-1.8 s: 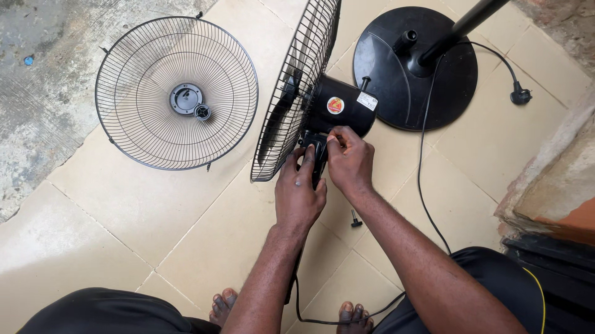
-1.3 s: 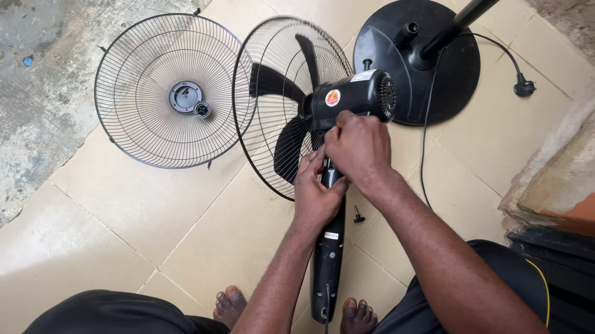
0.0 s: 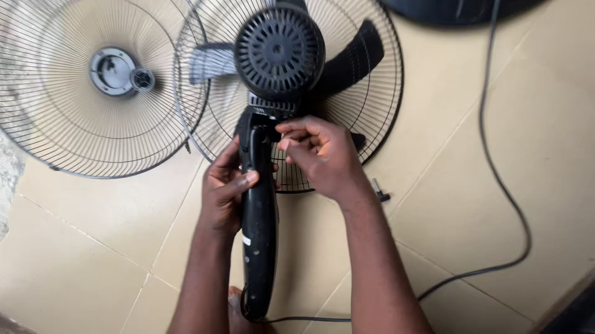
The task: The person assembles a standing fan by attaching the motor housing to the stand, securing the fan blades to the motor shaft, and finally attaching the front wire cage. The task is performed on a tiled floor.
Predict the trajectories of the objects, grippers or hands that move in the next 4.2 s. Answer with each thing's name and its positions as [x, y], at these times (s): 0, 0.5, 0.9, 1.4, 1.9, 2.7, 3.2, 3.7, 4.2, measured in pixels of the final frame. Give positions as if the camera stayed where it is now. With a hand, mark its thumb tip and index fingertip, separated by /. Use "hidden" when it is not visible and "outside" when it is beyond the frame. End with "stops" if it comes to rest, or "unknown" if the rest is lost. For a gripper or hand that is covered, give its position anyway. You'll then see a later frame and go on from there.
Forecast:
black fan head with rear cage, blades and control column: [277, 79] [276, 77] [274, 71] [285, 72] [286, 71] [293, 74] [287, 80] [287, 80] [299, 78]
left hand: [256, 177]/[247, 135] [267, 158]/[263, 124] [273, 160]/[257, 131] [290, 160]/[266, 128] [304, 139]/[271, 93] [317, 135]/[275, 97] [306, 142]/[265, 103] [306, 141]/[264, 103] [316, 136]/[290, 112]
right hand: [283, 143]/[278, 129] [307, 126]/[304, 117] [326, 113]/[323, 117] [319, 154]/[313, 144] [295, 178]/[309, 135] [305, 173]/[309, 142] [297, 183]/[305, 150] [298, 182]/[303, 152] [319, 188]/[318, 162]

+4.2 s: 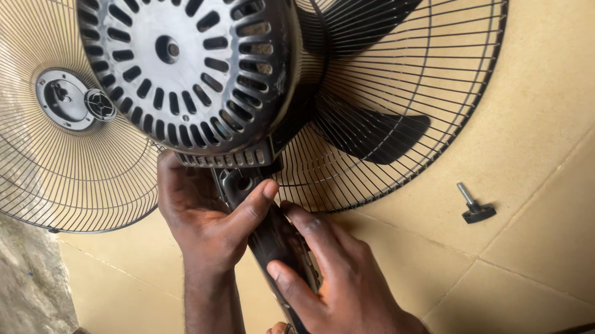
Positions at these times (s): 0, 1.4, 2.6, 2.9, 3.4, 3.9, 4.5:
black fan head with rear cage, blades and control column: [237, 83] [273, 101] [224, 124] [230, 125] [242, 125] [236, 119] [147, 124]
black knob bolt: [477, 211] [532, 179] [282, 166] [260, 173] [281, 169] [308, 163] [310, 144]
left hand: [271, 184]/[217, 151] [292, 188]/[238, 164] [218, 181]/[205, 168] [216, 180]/[210, 168] [210, 180]/[218, 170] [199, 183]/[197, 152] [195, 215]/[194, 177]
right hand: [276, 268]/[291, 210] [531, 208]/[572, 204] [249, 205]/[265, 210] [225, 214]/[240, 222] [240, 226]/[245, 225] [244, 243]/[239, 214] [219, 249]/[205, 221]

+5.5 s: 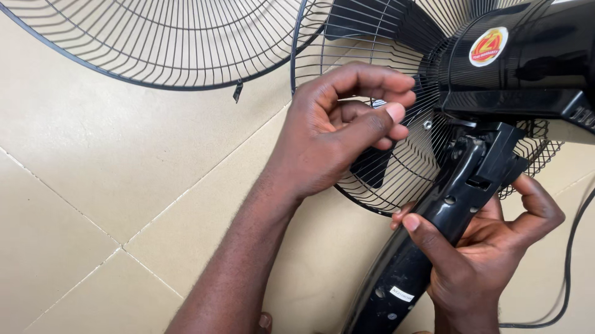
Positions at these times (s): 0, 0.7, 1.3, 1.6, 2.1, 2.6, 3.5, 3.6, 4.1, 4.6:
black fan head with rear cage, blades and control column: [479, 79] [470, 80] [492, 70] [474, 76] [479, 76] [477, 69] [501, 44] [520, 40] [506, 54] [514, 88]
black knob bolt: [514, 170] [489, 167] [529, 162] [509, 165] [513, 168] [512, 162] [473, 145] [476, 143] [462, 147] [454, 177]
small silver nut: [428, 124] [452, 131] [468, 135] [454, 143] hidden hidden hidden hidden hidden hidden
left hand: [397, 107]/[408, 78] [406, 137]/[409, 128] [454, 145]/[462, 133] [440, 147]/[452, 137] [451, 148]/[448, 129] [447, 158]/[454, 143] [491, 182]/[426, 136] [494, 179]/[437, 134] [464, 163]/[418, 130] [449, 200]/[414, 160]
right hand: [414, 214]/[510, 177] [394, 211]/[487, 177] [421, 206]/[527, 174] [412, 208]/[511, 173] [411, 209]/[512, 172] [412, 204]/[516, 166] [422, 176]/[471, 146] [423, 178]/[475, 144] [468, 162]/[468, 150] [463, 182]/[454, 194]

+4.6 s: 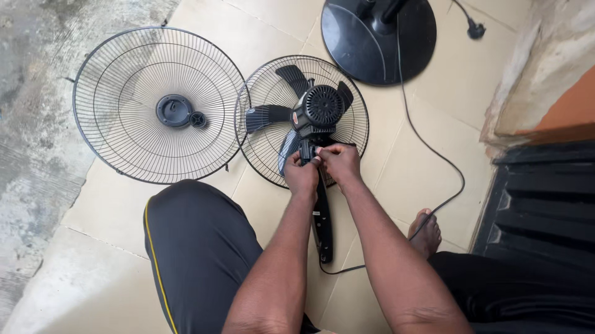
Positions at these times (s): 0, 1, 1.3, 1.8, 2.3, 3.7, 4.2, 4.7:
right hand: [319, 150]/[321, 156] [318, 148]/[320, 162] [323, 152]/[323, 148] [323, 155]/[328, 156] [322, 148]/[324, 155] [320, 147]/[325, 161] [323, 163]/[320, 145] [323, 147]/[328, 161]

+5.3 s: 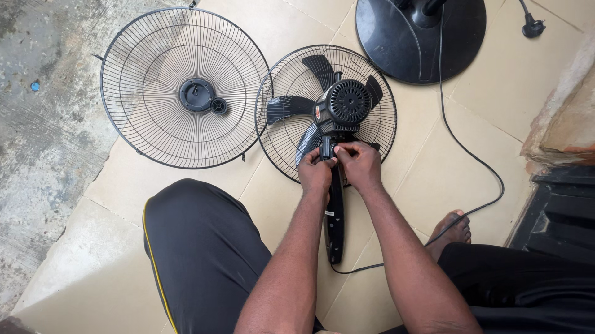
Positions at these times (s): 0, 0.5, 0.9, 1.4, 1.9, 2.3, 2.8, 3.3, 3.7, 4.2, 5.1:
right hand: [337, 149]/[340, 149] [347, 154]/[345, 138] [337, 153]/[340, 148] [340, 154]/[339, 139] [339, 148]/[345, 152] [350, 141]/[345, 152] [339, 143]/[340, 161] [343, 145]/[341, 145] [336, 156]/[340, 145] [337, 153]/[342, 143] [342, 141]/[339, 146]

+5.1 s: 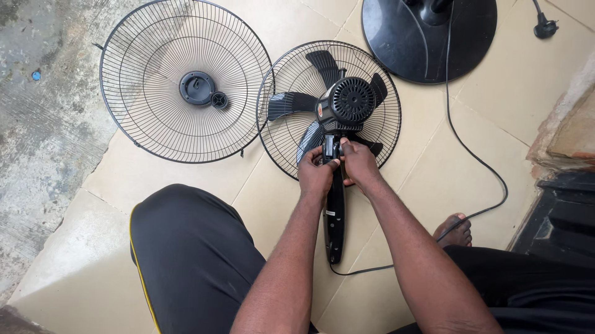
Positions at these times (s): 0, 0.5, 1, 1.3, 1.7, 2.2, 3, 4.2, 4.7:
black fan head with rear cage, blades and control column: [338, 109] [337, 109] [338, 110] [337, 109] [338, 110] [339, 112] [340, 114] [347, 102] [412, 100]
black knob bolt: [341, 148] [331, 146] [325, 144] [324, 145] [322, 149] [338, 149] [338, 149] [338, 149] hidden
left hand: [337, 161]/[325, 148] [336, 161]/[324, 148] [338, 161]/[325, 150] [338, 160]/[325, 149] [341, 159]/[325, 151] [340, 162]/[326, 152] [321, 146]/[328, 156] [329, 125]/[341, 133] [377, 120]/[386, 104]
right hand: [344, 139]/[341, 144] [342, 139]/[343, 151] [344, 141]/[342, 151] [343, 138]/[339, 150] [347, 142]/[342, 157] [323, 187]/[341, 172] [326, 189]/[342, 179] [340, 184]/[350, 163] [376, 185]/[371, 164]

